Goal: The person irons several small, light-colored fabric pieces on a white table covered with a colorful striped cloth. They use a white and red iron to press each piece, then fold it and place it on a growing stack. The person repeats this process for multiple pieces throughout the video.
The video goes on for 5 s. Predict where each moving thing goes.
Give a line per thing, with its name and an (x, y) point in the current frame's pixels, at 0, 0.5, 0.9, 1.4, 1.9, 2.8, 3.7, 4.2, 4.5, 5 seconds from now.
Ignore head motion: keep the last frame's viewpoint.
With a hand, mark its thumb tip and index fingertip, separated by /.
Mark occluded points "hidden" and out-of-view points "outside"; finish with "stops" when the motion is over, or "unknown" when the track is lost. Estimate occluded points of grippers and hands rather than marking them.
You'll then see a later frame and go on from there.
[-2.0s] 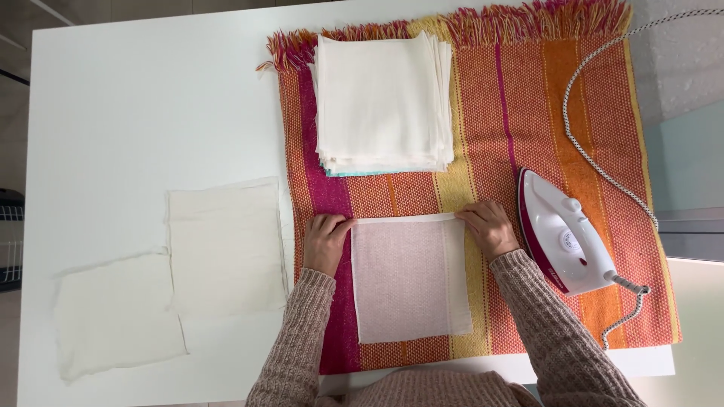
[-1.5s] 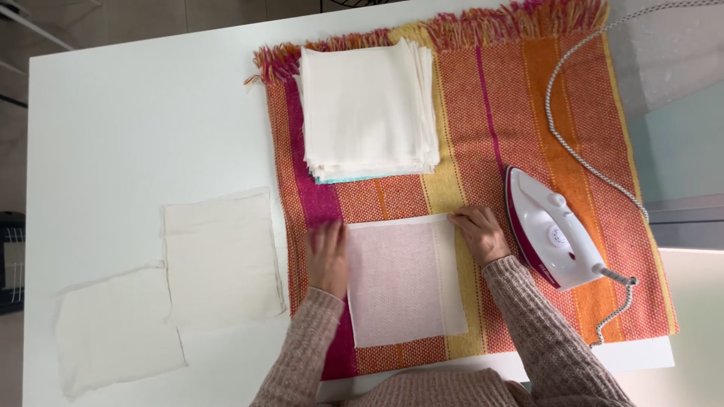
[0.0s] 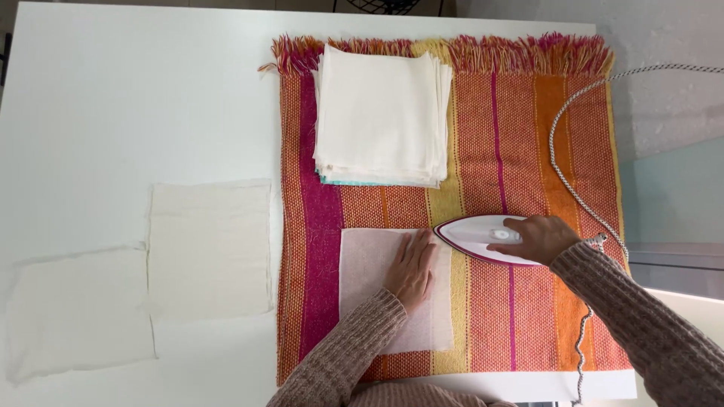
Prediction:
white and red iron: (496, 240) (464, 232) (436, 226) (405, 223) (395, 223) (431, 225) (402, 230) (403, 234) (397, 233) (394, 232)
left hand: (428, 267)/(434, 241) (358, 235)/(359, 232) (345, 233)/(351, 228) (336, 236)/(336, 224) (338, 236)/(336, 227) (337, 227)/(341, 223) (340, 235)/(331, 233) (337, 233)/(333, 233) (323, 236)/(321, 229) (336, 255)/(334, 231)
right hand: (496, 249)/(506, 227) (466, 242)/(479, 224) (429, 234)/(447, 219) (392, 234)/(411, 215) (382, 225)/(402, 209) (420, 232)/(439, 211) (387, 237)/(407, 217) (394, 239)/(411, 221) (384, 241)/(402, 221) (378, 234)/(400, 216)

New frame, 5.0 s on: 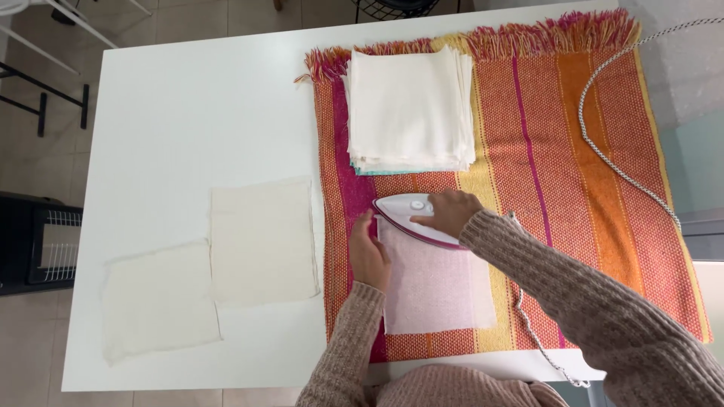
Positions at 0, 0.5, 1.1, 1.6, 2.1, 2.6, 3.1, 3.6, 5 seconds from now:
white and red iron: (428, 218) (481, 218) (526, 235) (600, 273) (600, 273) (600, 273) (600, 273) (600, 273) (589, 359)
left hand: (373, 239)/(371, 216) (385, 240)/(376, 217) (383, 243)/(377, 219) (392, 323)/(377, 303) (386, 343)/(396, 336) (387, 333)/(386, 332) (387, 334)/(381, 330) (483, 386)/(491, 354) (507, 372)/(515, 345)
right hand: (412, 219)/(433, 204) (465, 212)/(489, 203) (513, 228)/(540, 221) (490, 335)/(491, 328) (495, 346)/(493, 345) (490, 347)/(496, 345) (488, 344)/(499, 344) (491, 339)/(502, 339) (582, 373)/(595, 353)

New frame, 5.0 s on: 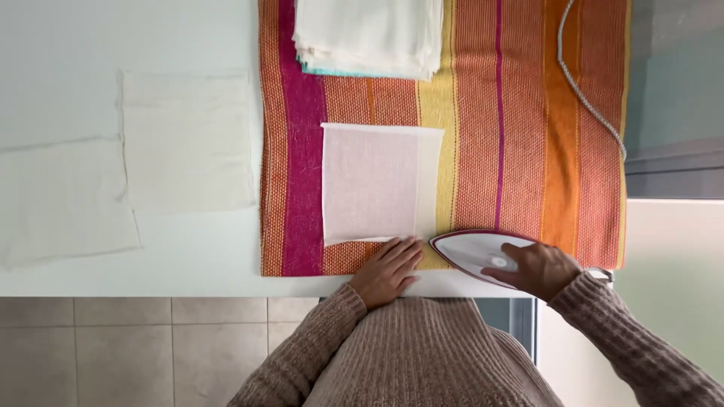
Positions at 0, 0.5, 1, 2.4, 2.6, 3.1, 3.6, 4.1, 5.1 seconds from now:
white and red iron: (498, 258) (456, 257) (435, 256) (360, 252) (353, 249) (347, 247) (340, 248) (341, 249) (429, 251)
left hand: (418, 275)/(426, 249) (348, 245)/(350, 235) (310, 244)/(303, 244) (273, 242)/(271, 227) (267, 247)/(264, 229) (260, 251)/(260, 231) (263, 251)/(262, 230) (263, 250)/(262, 230) (303, 263)/(309, 246)
right hand: (491, 271)/(506, 253) (451, 273)/(468, 254) (430, 272)/(448, 256) (354, 272)/(374, 253) (348, 267)/(366, 247) (343, 261)/(365, 244) (338, 261)/(360, 243) (337, 260)/(359, 239) (427, 260)/(448, 248)

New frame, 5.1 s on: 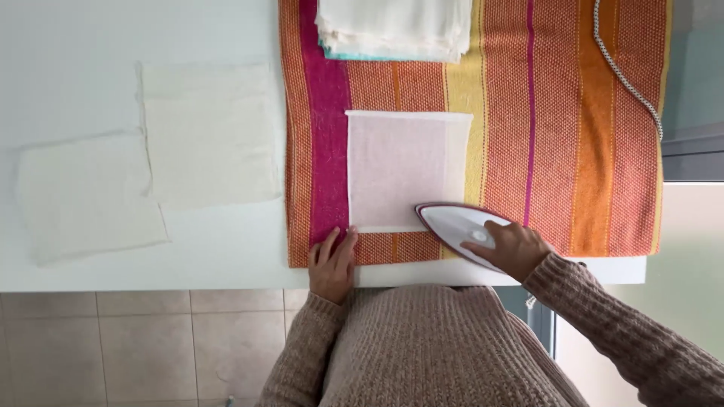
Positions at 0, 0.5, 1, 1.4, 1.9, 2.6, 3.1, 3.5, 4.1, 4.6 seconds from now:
white and red iron: (475, 236) (472, 238) (406, 234) (476, 223) (539, 163) stops
thin white fabric square: (407, 172) (407, 172) (407, 172) (407, 172) (406, 162) (412, 170) (415, 136) (438, 67) outside outside
left hand: (350, 250)/(356, 233) (349, 248)/(356, 229) (325, 249)/(320, 224) (349, 140)/(331, 118) (356, 115)/(350, 109) (367, 228)/(352, 223) (384, 168)/(373, 114) (371, 67)/(370, 54) outside outside
right hand: (467, 246)/(487, 234) (463, 260)/(476, 234) (388, 252)/(410, 234) (464, 231)/(487, 214) (453, 118)/(459, 96) (401, 115)/(394, 101) (452, 116)/(446, 100) outside outside outside

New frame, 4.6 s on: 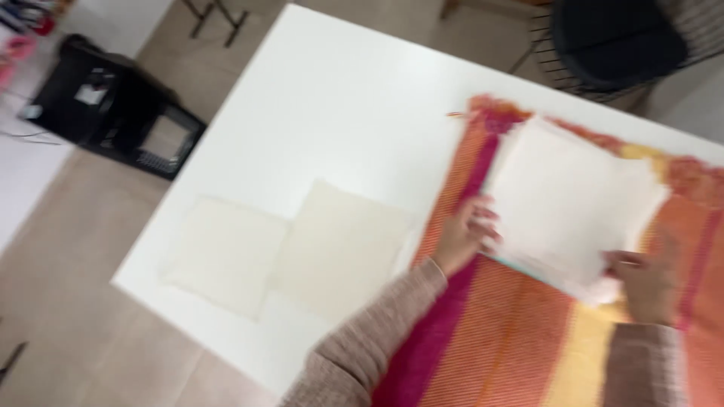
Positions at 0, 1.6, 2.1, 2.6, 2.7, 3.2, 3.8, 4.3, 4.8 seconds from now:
thin white fabric square: (343, 251) (348, 253) (345, 254) (357, 284) (351, 310) (478, 325) (489, 347) (484, 373) (469, 379)
left hand: (492, 228)/(491, 200) (361, 238)/(367, 232) (359, 249)/(360, 242) (370, 261)/(377, 257) (399, 304)/(412, 295) (452, 299)/(449, 289) (435, 389)/(441, 388) outside (446, 313)/(450, 292)

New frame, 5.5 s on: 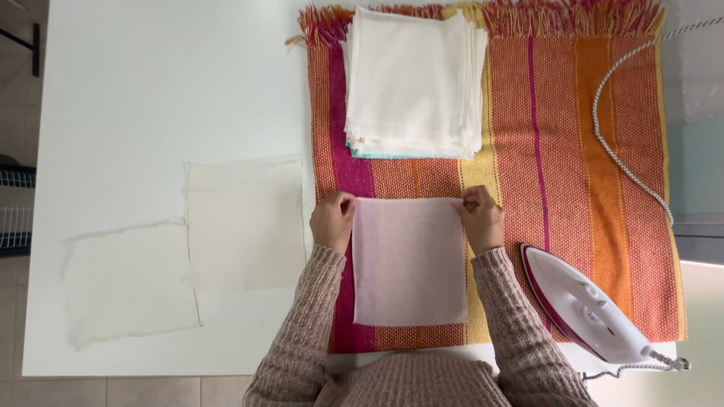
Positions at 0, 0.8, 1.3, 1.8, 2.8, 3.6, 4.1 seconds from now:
white and red iron: (583, 306) (583, 306) (583, 306) (583, 306) (514, 274) (400, 234) (372, 215)
left hand: (355, 203)/(353, 203) (363, 312)/(355, 301) (360, 215)/(350, 206) (351, 199)/(350, 198) (388, 193)/(377, 187) (308, 217)/(297, 197) (361, 287)/(346, 279)
right hand: (454, 206)/(464, 198) (471, 313)/(493, 299) (442, 215)/(449, 207) (449, 195)/(458, 178) (512, 275)/(523, 259) (404, 238)/(420, 219) (374, 203)/(398, 196)

